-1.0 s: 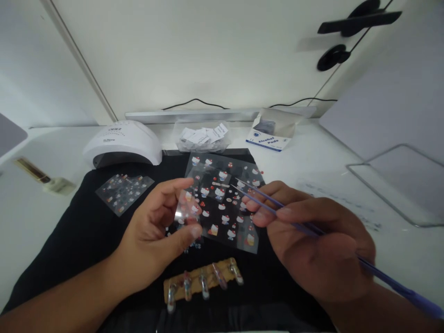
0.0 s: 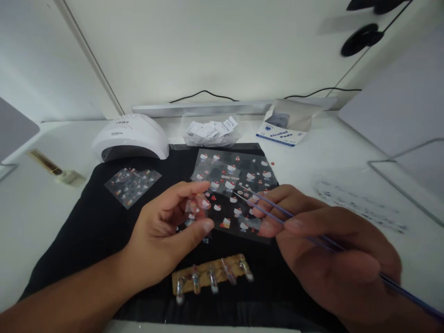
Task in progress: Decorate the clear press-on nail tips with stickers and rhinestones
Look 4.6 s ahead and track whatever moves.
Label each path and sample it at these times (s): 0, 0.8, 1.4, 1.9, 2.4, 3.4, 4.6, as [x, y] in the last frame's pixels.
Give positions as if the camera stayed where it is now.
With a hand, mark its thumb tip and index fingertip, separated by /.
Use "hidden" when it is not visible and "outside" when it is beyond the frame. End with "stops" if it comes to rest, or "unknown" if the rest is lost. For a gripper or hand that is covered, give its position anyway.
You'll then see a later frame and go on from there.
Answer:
purple tweezers: [330, 244] [362, 255] [350, 252] [377, 255] hidden hidden hidden
Hello Kitty sticker sheet: [232, 194] [240, 191] [236, 193] [234, 195] [237, 193] [239, 188] [244, 214]
left hand: [212, 222]/[209, 184] [212, 230]/[213, 197] [211, 233]/[219, 200] [207, 226]/[212, 206] [201, 223]/[213, 207] [203, 225]/[216, 205] [179, 212]/[171, 163]
right hand: [379, 263]/[287, 229] [380, 263]/[291, 225] [400, 276]/[285, 224] unknown

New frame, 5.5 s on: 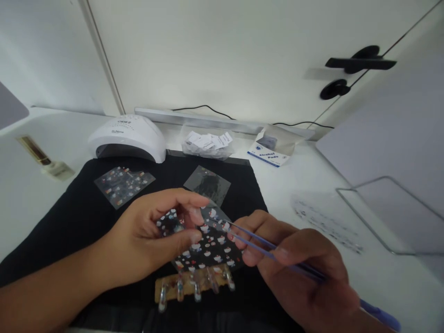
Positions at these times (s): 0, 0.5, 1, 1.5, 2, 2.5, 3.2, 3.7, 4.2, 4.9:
purple tweezers: [305, 270] [312, 282] [306, 288] [300, 278] [301, 278] [299, 272] [326, 279] [337, 287] [344, 296] hidden
Hello Kitty sticker sheet: [205, 243] [209, 251] [207, 251] [207, 250] [202, 249] [208, 244] [219, 246] [223, 251] [224, 255] [213, 261]
left hand: [198, 233]/[211, 203] [200, 238]/[219, 215] [200, 242]/[219, 215] [197, 211]/[215, 212] [200, 211]/[203, 207] [196, 202]/[190, 194] [170, 171]/[162, 180] [155, 163]/[160, 159] [198, 241]/[212, 184] [200, 238]/[213, 206]
right hand: [364, 290]/[277, 261] [349, 291]/[276, 275] [359, 323]/[273, 290] [353, 314]/[270, 280] [354, 314]/[270, 281] [360, 304]/[278, 273] [390, 312]/[291, 264] unknown

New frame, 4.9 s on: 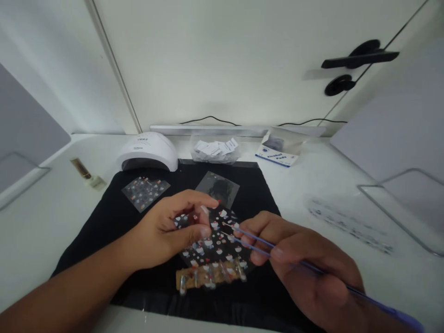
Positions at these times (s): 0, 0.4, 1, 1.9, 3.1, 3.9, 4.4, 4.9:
purple tweezers: [316, 271] [326, 276] [302, 263] [324, 290] [319, 279] [308, 271] [308, 267] [309, 281]
Hello Kitty sticker sheet: [216, 243] [223, 249] [222, 245] [221, 256] [233, 273] [234, 265] stops
left hand: [208, 231]/[217, 204] [211, 234]/[219, 207] [217, 233]/[221, 202] [213, 243]/[230, 225] [224, 258]/[233, 244] [222, 260]/[233, 252] [222, 260]/[235, 253] [218, 251]/[231, 241]
right hand: [359, 308]/[270, 263] [365, 306]/[274, 258] [347, 295]/[274, 254] [364, 320]/[276, 283] [349, 299]/[287, 281] [334, 270]/[283, 277] [333, 264]/[286, 272] [345, 297]/[283, 285]

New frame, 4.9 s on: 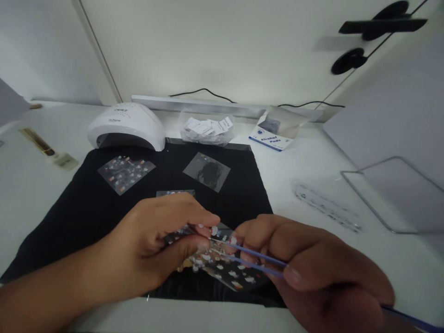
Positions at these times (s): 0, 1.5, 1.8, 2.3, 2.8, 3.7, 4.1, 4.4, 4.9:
purple tweezers: [316, 281] [331, 282] [329, 282] [328, 280] [324, 277] [319, 278] [323, 279] [335, 286] hidden
Hello Kitty sticker sheet: [222, 257] [225, 264] [225, 265] [225, 266] [226, 266] [226, 268] stops
left hand: [205, 237]/[221, 228] [209, 245]/[221, 246] [210, 247]/[219, 247] [212, 251]/[219, 250] [212, 253]/[219, 252] [209, 257]/[219, 255] [209, 255]/[220, 251] [210, 255]/[219, 248] [212, 240]/[219, 231]
right hand: [362, 303]/[283, 284] [351, 297]/[284, 287] [351, 298]/[281, 286] [347, 290]/[282, 282] [347, 290]/[281, 283] [346, 293]/[282, 284] [348, 295]/[283, 290] unknown

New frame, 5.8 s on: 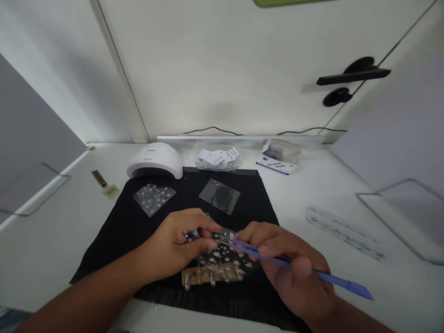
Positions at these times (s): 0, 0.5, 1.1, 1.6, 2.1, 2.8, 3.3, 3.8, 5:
purple tweezers: [295, 266] [292, 270] [285, 268] [288, 268] [294, 277] [286, 273] [284, 272] stops
Hello Kitty sticker sheet: [221, 253] [227, 263] [226, 263] [226, 262] [228, 263] [226, 263] stops
left hand: [219, 243]/[223, 236] [215, 250]/[226, 244] [213, 255]/[223, 249] [215, 253]/[222, 250] [212, 251]/[224, 246] [214, 255]/[225, 253] stops
right hand: [308, 264]/[260, 257] [296, 268]/[262, 267] [291, 264]/[258, 265] [290, 266]/[261, 269] [290, 274]/[260, 269] [286, 273]/[258, 268] [291, 279]/[260, 271] [289, 277]/[259, 269] [287, 275]/[257, 269]

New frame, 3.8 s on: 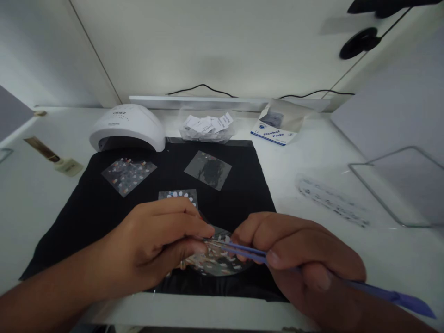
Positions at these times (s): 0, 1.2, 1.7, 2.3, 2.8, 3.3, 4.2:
purple tweezers: [309, 272] [306, 272] [306, 272] [306, 271] [304, 270] [303, 271] [315, 236]
Hello Kitty sticker sheet: [216, 252] [215, 251] [214, 251] [214, 251] [214, 251] [213, 252] [180, 192]
left hand: [201, 240]/[215, 236] [201, 242]/[214, 236] [202, 242]/[213, 236] [202, 242]/[213, 236] [202, 242]/[214, 236] [202, 240]/[213, 235] [179, 175]/[178, 159]
right hand: [315, 278]/[269, 270] [311, 275]/[266, 270] [318, 275]/[265, 268] [317, 274]/[267, 268] [312, 272]/[263, 265] [310, 277]/[261, 270] [318, 204]/[282, 222]

